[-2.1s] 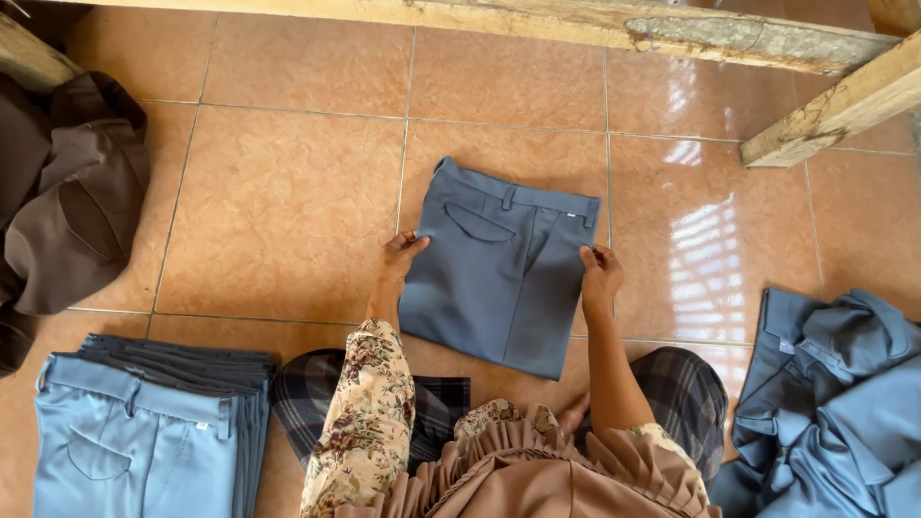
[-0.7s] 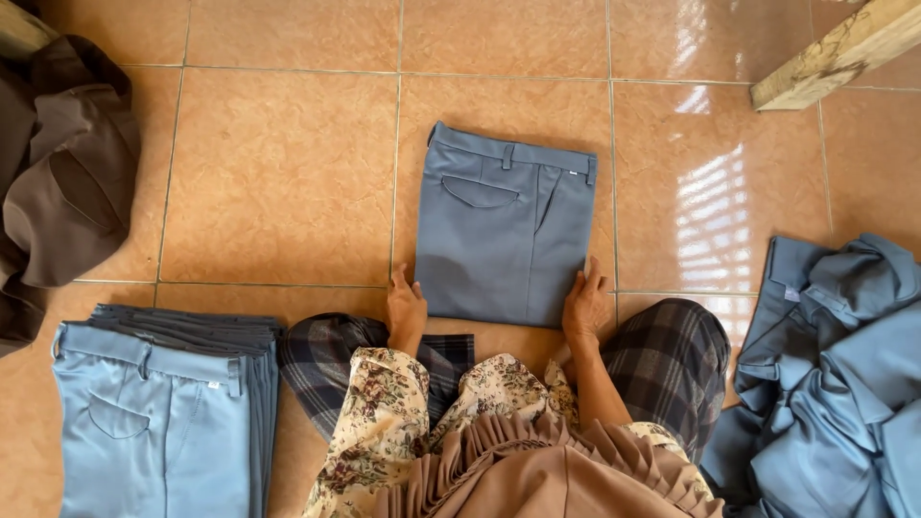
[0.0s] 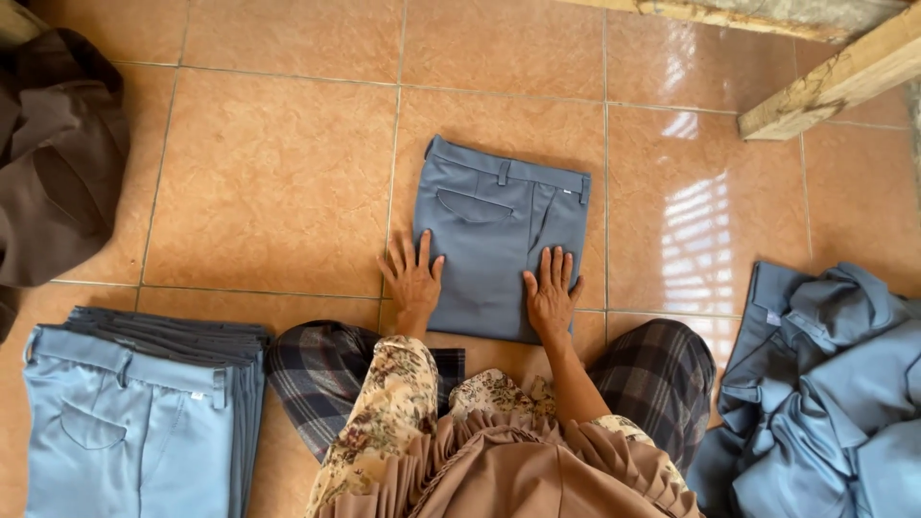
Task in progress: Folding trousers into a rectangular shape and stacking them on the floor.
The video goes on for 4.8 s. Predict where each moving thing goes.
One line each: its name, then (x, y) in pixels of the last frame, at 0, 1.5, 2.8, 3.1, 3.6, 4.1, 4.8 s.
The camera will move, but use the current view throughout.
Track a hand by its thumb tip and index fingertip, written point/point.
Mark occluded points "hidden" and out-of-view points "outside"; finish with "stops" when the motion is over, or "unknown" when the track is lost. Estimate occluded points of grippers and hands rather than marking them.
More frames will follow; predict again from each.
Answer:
blue trousers: (499, 242) (394, 307) outside stops
left hand: (450, 257)/(431, 232) (312, 373)/(325, 326) outside (141, 485)/(95, 491) (241, 316)/(204, 300) (467, 253)/(447, 227) (758, 410)/(765, 382)
right hand: (531, 272)/(555, 251) (487, 211)/(485, 201) (196, 412)/(185, 373) (181, 454)/(144, 426) (284, 304)/(281, 266) (504, 258)/(526, 229) (807, 438)/(883, 438)

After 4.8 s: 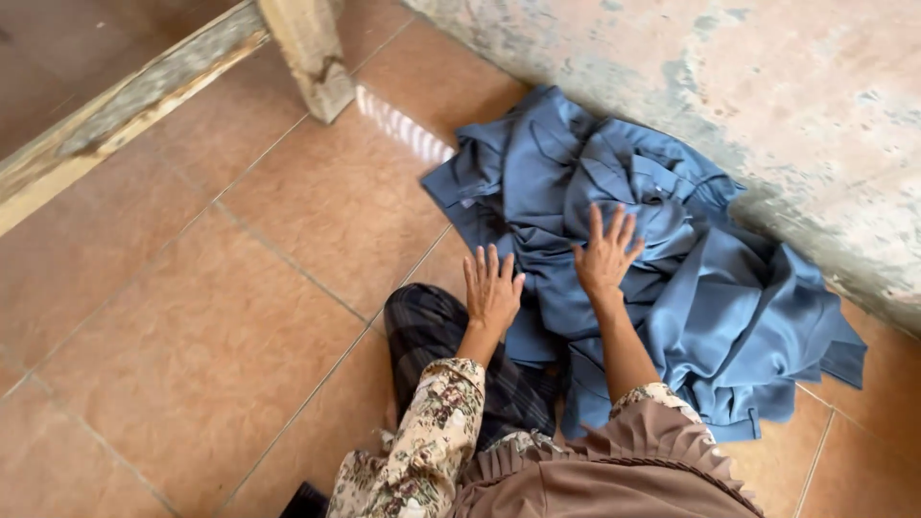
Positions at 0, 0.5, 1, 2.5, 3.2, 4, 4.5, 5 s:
blue trousers: (655, 252) (627, 223) (608, 249) (531, 260) (495, 278) (417, 283) (248, 393) (224, 413)
left hand: (523, 275)/(509, 253) (531, 223)/(495, 204) (486, 215)/(489, 187) (308, 269)/(269, 287) (281, 260)/(282, 235) (185, 452)/(190, 428) outside (265, 470)/(249, 447)
right hand: (576, 249)/(594, 207) (557, 269)/(537, 239) (679, 194)/(693, 179) (316, 306)/(306, 290) (458, 304)/(451, 296) (331, 362)/(331, 352) (301, 430)/(299, 431) (273, 435)/(266, 436)

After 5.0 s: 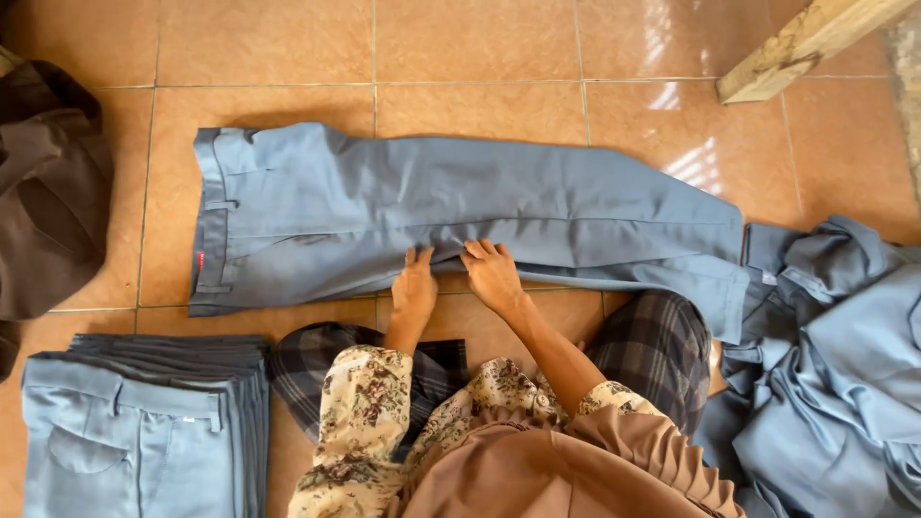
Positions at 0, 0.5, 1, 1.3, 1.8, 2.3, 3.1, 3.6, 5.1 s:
blue trousers: (468, 216) (442, 209) (407, 217) (383, 230) (381, 237) (397, 234) (396, 240) (411, 238) (423, 229)
left hand: (427, 276)/(432, 250) (339, 256)/(350, 227) (221, 264)/(225, 238) (259, 289)/(250, 285) (401, 285)/(401, 273) (411, 293)/(405, 276) (407, 321)/(401, 309) (422, 299)/(407, 270) (440, 243)/(413, 219)
right hand: (472, 263)/(465, 258) (581, 255)/(572, 252) (557, 255)/(535, 246) (541, 286)/(544, 270) (565, 237)/(586, 226) (589, 254)/(610, 244) (581, 271)/(600, 264) (596, 253)/(603, 256) (537, 215)/(542, 194)

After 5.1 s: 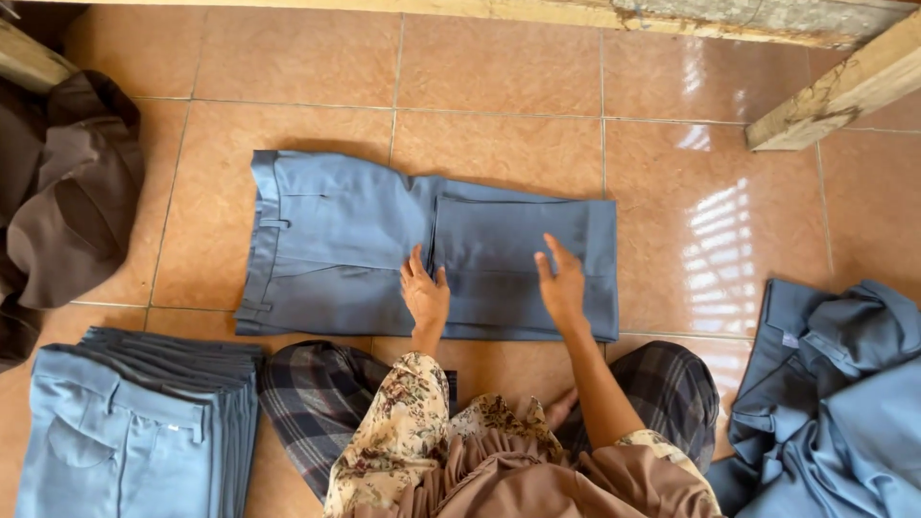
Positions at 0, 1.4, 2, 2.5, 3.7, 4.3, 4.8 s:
blue trousers: (427, 256) (511, 247) (497, 260) (496, 260) (463, 268) (495, 269) (494, 262)
left hand: (442, 271)/(418, 246) (542, 317)/(533, 285) (429, 287)/(418, 289) (435, 315)/(402, 307) (500, 343)/(490, 315) (411, 253)/(397, 257) (407, 209)/(402, 208)
right hand: (538, 256)/(545, 235) (683, 225)/(671, 219) (487, 293)/(502, 273) (496, 373)/(510, 311) (524, 326)/(528, 325) (506, 320)/(509, 313) (419, 356)/(423, 357)

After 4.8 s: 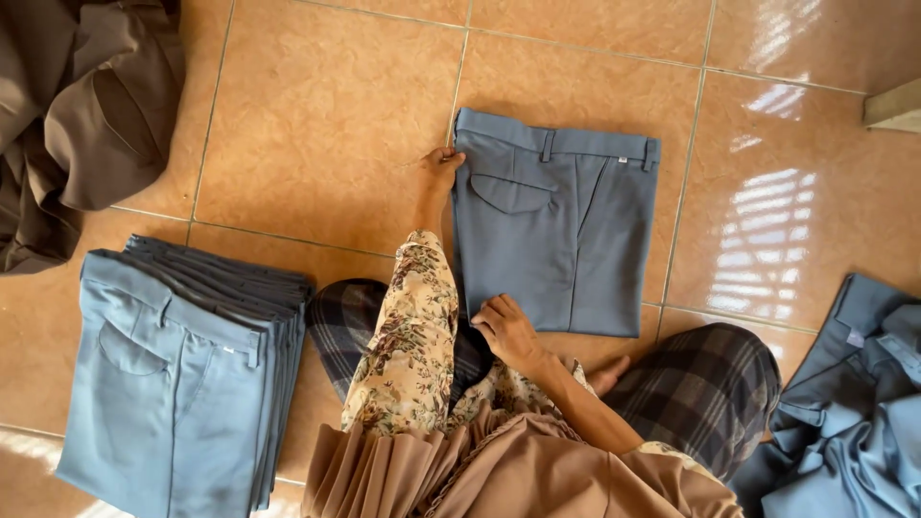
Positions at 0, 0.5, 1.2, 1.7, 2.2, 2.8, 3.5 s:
blue trousers: (553, 226) (551, 222) (550, 233) (538, 232) (526, 259) (360, 313) (182, 422)
left hand: (463, 153)/(457, 152) (460, 119)/(454, 121) (503, 215)/(489, 187) (549, 310)/(529, 317) (509, 338)/(493, 327) (247, 438)/(269, 363) (203, 513)/(179, 515)
right hand: (471, 320)/(475, 322) (449, 316)/(451, 314) (643, 259)/(656, 244) (577, 314)/(592, 304) (631, 231)/(638, 224) (450, 171)/(447, 122) (244, 338)/(266, 315)

